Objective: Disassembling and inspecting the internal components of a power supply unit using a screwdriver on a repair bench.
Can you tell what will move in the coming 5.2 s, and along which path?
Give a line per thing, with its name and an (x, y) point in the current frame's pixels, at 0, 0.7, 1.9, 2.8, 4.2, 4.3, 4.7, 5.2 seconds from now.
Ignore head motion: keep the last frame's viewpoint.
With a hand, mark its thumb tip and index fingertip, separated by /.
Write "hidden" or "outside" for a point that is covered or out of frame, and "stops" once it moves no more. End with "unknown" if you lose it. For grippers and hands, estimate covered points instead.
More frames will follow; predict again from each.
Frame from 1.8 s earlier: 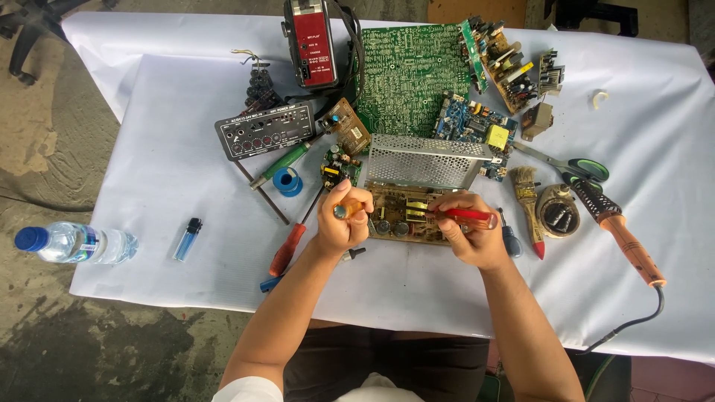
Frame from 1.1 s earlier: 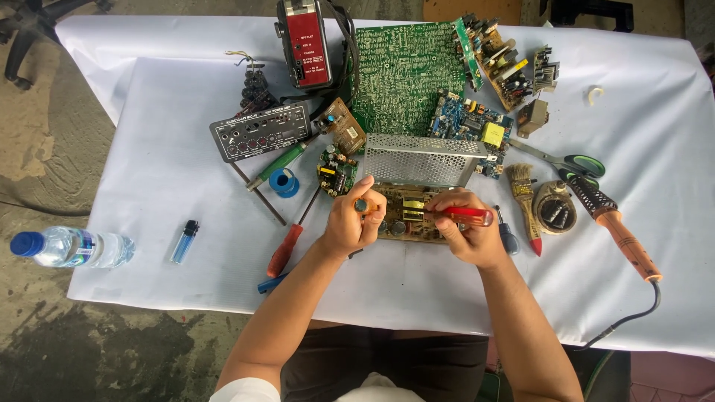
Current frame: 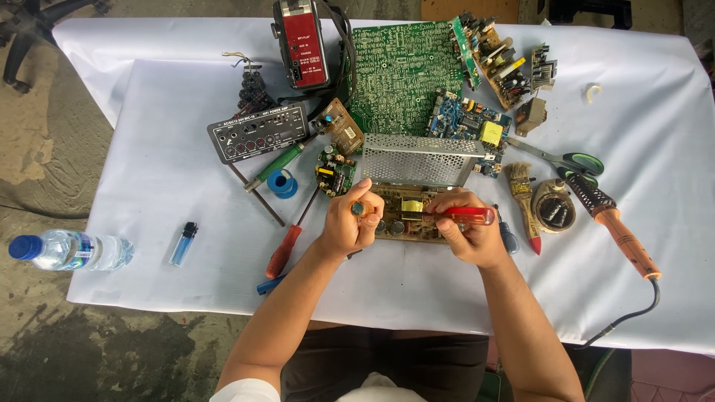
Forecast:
orange-handled screwdriver: (362, 210) (360, 209) (365, 208) (404, 214) (400, 218) (392, 216) (393, 221) (396, 222)
translucent red-handled screwdriver: (455, 214) (457, 214) (442, 233) (498, 201) (496, 199) (500, 206) (488, 214) (486, 213)
left hand: (374, 212)/(373, 182) (372, 214)/(370, 182) (380, 211)/(377, 179) (414, 219)/(413, 210) (411, 224)/(410, 211) (400, 223)/(397, 205) (402, 226)/(398, 203) (405, 227)/(400, 202)
right hand: (436, 220)/(439, 210) (442, 219)/(443, 210) (418, 249)/(421, 226) (491, 197)/(489, 187) (491, 193)/(488, 185) (500, 203)/(494, 192) (477, 210)/(475, 205) (474, 208)/(473, 205)

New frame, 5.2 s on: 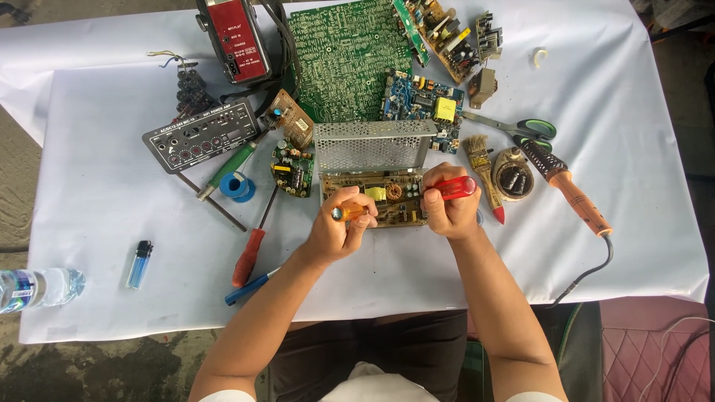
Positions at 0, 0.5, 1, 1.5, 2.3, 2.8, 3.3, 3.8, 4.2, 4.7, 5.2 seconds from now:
translucent red-handled screwdriver: (442, 191) (444, 190) (443, 189) (442, 188) (445, 184) (444, 183) (447, 182) (449, 180) stops
right hand: (430, 187)/(429, 184) (433, 187)/(430, 182) (435, 185)/(431, 181) (434, 185)/(431, 183) (444, 181)/(435, 178) (440, 179)/(433, 178) (444, 178)/(434, 176) (446, 176)/(437, 174) (446, 172)/(437, 173) stops

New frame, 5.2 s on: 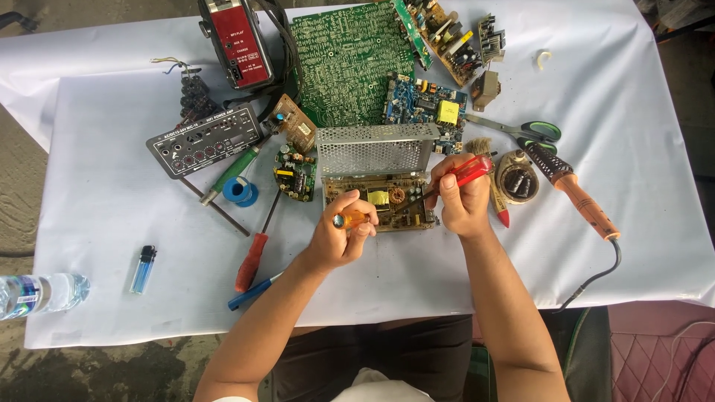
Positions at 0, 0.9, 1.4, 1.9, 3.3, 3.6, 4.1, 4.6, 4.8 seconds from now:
left hand: (364, 225)/(357, 193) (362, 225)/(354, 192) (364, 223)/(354, 193) (369, 224)/(359, 193) (367, 224)/(357, 192) (365, 224)/(354, 192) (368, 224)/(359, 192) (379, 228)/(372, 197) (376, 226)/(369, 193)

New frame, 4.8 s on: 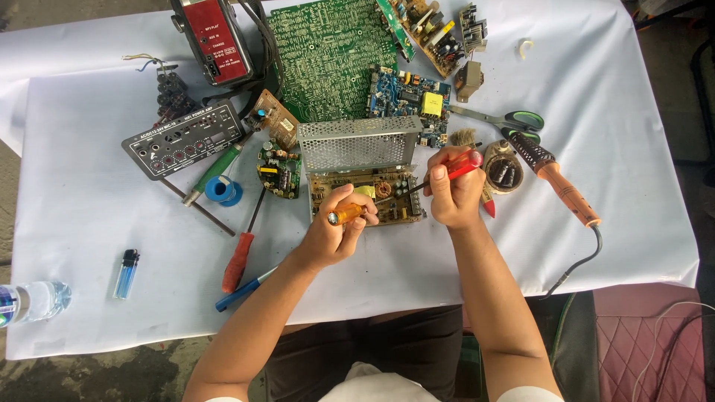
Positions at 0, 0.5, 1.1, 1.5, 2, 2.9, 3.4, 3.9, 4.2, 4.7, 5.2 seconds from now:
orange-handled screwdriver: (352, 213) (352, 213) (340, 214) (324, 211) (329, 212) (348, 212) (344, 212) (345, 207) (338, 209) (334, 211) (310, 209)
left hand: (362, 220)/(353, 187) (360, 220)/(352, 188) (346, 221)/(337, 184) (333, 216)/(321, 180) (339, 218)/(328, 183) (358, 219)/(346, 185) (355, 218)/(341, 183) (353, 214)/(342, 178) (347, 214)/(335, 178) (343, 218)/(331, 181) (319, 215)/(301, 177)

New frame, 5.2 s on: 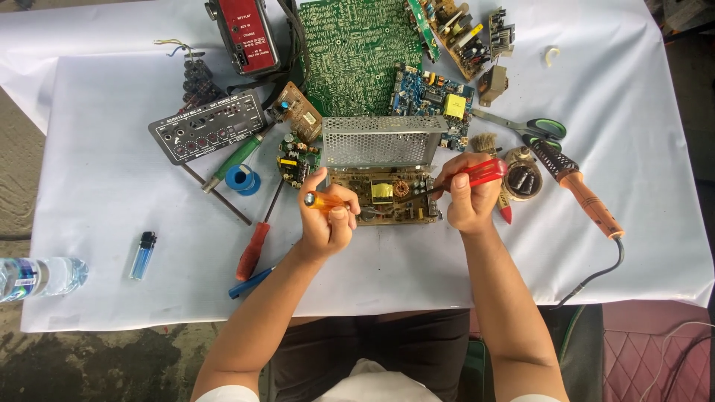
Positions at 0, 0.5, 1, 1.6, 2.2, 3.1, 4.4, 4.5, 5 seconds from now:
orange-handled screwdriver: (331, 203) (320, 203) (308, 207) (303, 200) (296, 207) (288, 210) (305, 214) stops
translucent red-handled screwdriver: (465, 180) (473, 187) (436, 197) (409, 205) (387, 228) (469, 222) (444, 233) (445, 233) (447, 244)
left hand: (339, 210)/(324, 171) (323, 212)/(303, 170) (319, 221)/(302, 175) (313, 205)/(301, 165) (312, 211)/(299, 169) (301, 219)/(284, 182) (320, 210)/(304, 189) stops
right hand: (463, 175)/(448, 174) (478, 182)/(460, 174) (440, 202)/(433, 191) (406, 217)/(405, 198) (383, 253)/(384, 223) (454, 226)/(464, 225) (424, 272)/(436, 247) (423, 272)/(435, 247) (475, 236)/(487, 230)

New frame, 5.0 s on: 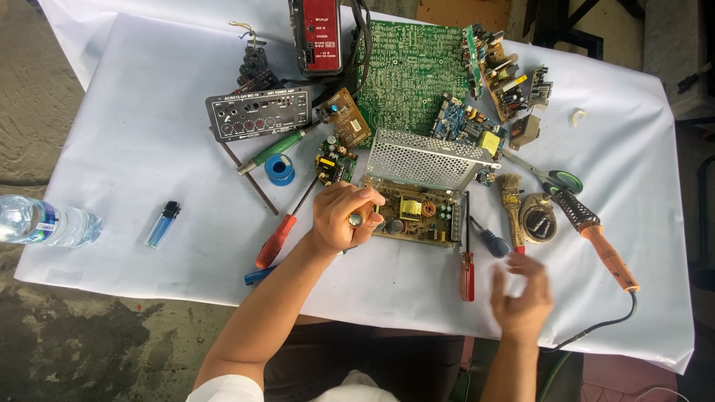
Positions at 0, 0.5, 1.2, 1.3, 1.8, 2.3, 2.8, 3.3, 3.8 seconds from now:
orange-handled screwdriver: (362, 214) (345, 203) (445, 261) (457, 259) (416, 174) (505, 177) (503, 186) (511, 186) (509, 192)
red-tipped wooden paintbrush: (513, 213) (514, 214) (490, 250) (487, 222) (422, 155) (410, 179) (400, 189) stops
left hand: (377, 215)/(370, 189) (346, 213)/(346, 191) (472, 271)/(467, 266) (486, 264)/(520, 223) (436, 165)/(439, 161) (423, 185)/(392, 115) (414, 189)/(406, 157) (418, 194)/(411, 165) (409, 196)/(401, 164)
right hand: (499, 265)/(511, 261) (514, 245)/(528, 244) (502, 247)/(509, 241) (490, 217)/(488, 218) (402, 215)/(422, 218) (488, 191)/(477, 194) (478, 197)/(472, 198) (489, 194)/(480, 194) (486, 194)/(482, 193)

